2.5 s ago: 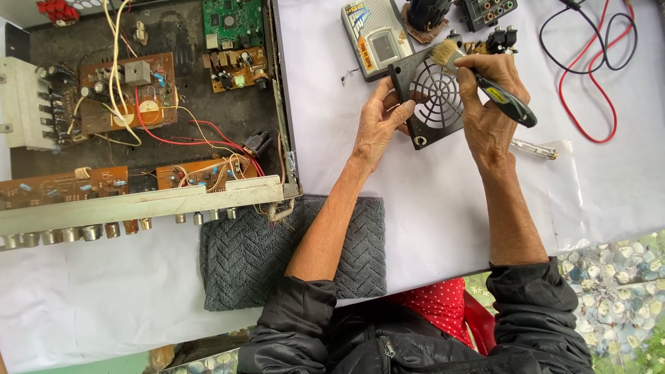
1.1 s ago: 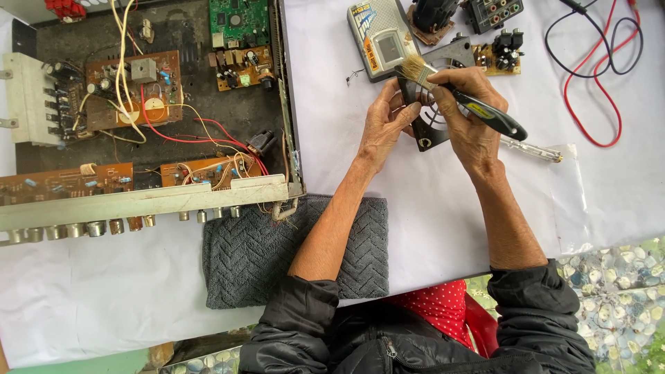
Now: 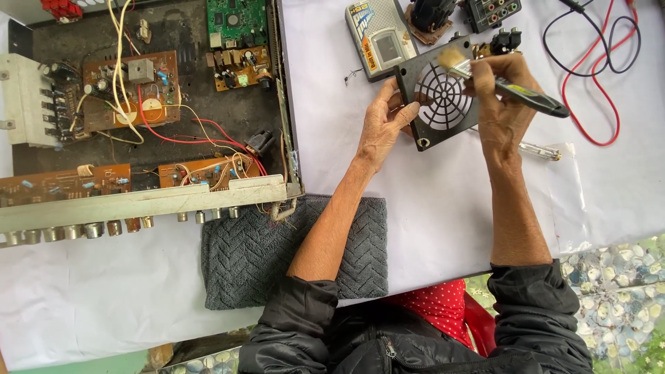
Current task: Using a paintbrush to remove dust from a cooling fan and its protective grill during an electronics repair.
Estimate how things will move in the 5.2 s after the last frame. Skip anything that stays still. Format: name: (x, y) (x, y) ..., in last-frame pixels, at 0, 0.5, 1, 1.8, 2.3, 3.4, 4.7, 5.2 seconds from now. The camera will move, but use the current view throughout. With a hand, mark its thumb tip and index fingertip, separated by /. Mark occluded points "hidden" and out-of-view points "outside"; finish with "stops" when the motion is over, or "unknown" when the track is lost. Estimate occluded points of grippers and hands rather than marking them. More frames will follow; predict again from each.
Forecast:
black-handled paintbrush: (503, 87) (514, 86) (506, 89) (517, 82) (518, 80) (520, 82) (513, 85) (522, 82)
right hand: (480, 62)/(479, 68) (493, 63)/(485, 74) (480, 70)/(477, 85) (489, 70)/(488, 90) (487, 73)/(482, 90) (498, 68)/(496, 84) (486, 73)/(485, 85) (496, 64)/(494, 77)

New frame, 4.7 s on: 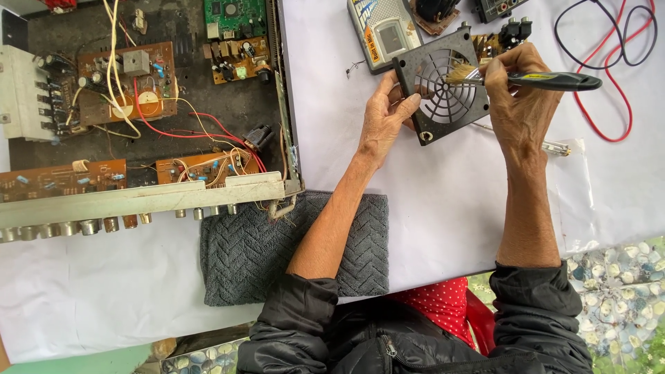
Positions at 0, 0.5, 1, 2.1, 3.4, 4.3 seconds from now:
right hand: (495, 66)/(494, 78) (506, 57)/(503, 70) (502, 65)/(504, 81) (505, 61)/(506, 81) (495, 69)/(491, 83) (495, 68)/(491, 84)

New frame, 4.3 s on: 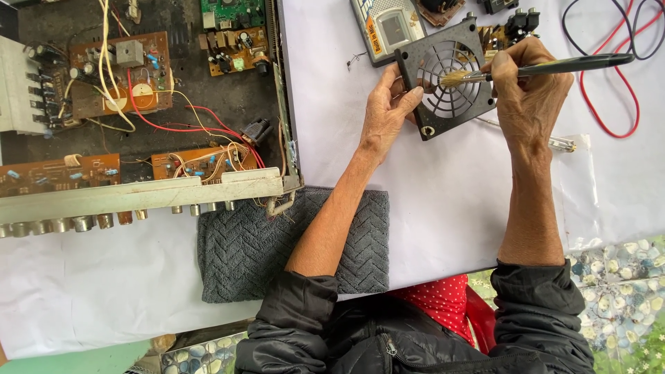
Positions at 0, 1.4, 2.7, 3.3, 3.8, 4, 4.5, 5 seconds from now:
black-handled paintbrush: (536, 69) (521, 74) (511, 78) (504, 80) (503, 61) (511, 55) (508, 79) (523, 82)
right hand: (502, 60)/(497, 77) (492, 55)/(482, 64) (490, 58)/(476, 59) (483, 61)/(474, 59) (473, 48)/(468, 48) (476, 47)/(473, 53) (482, 54)/(479, 71) (499, 47)/(493, 54)

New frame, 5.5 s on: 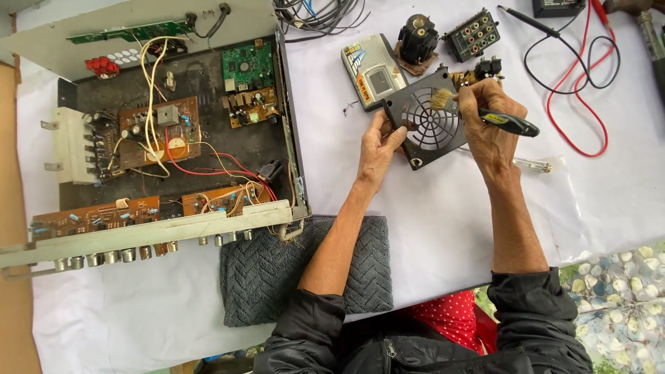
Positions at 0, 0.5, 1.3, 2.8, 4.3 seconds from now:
right hand: (464, 86)/(459, 98) (459, 86)/(455, 99) (453, 89)/(449, 109) (463, 90)/(460, 111) (454, 98)/(447, 118)

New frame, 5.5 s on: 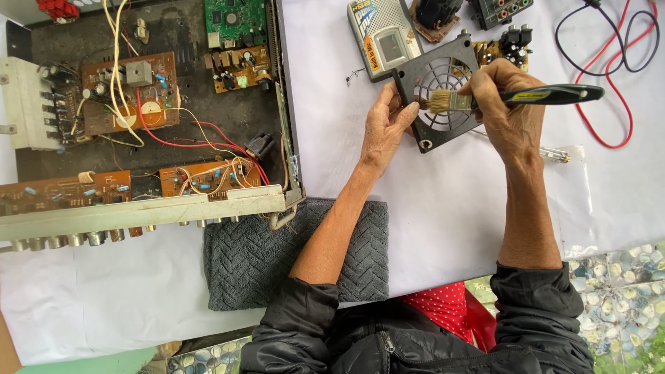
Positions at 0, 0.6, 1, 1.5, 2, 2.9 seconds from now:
right hand: (477, 75)/(466, 96) (472, 80)/(463, 102) (481, 83)/(470, 101) (493, 70)/(487, 95) (492, 59)/(489, 71) (491, 70)/(498, 86)

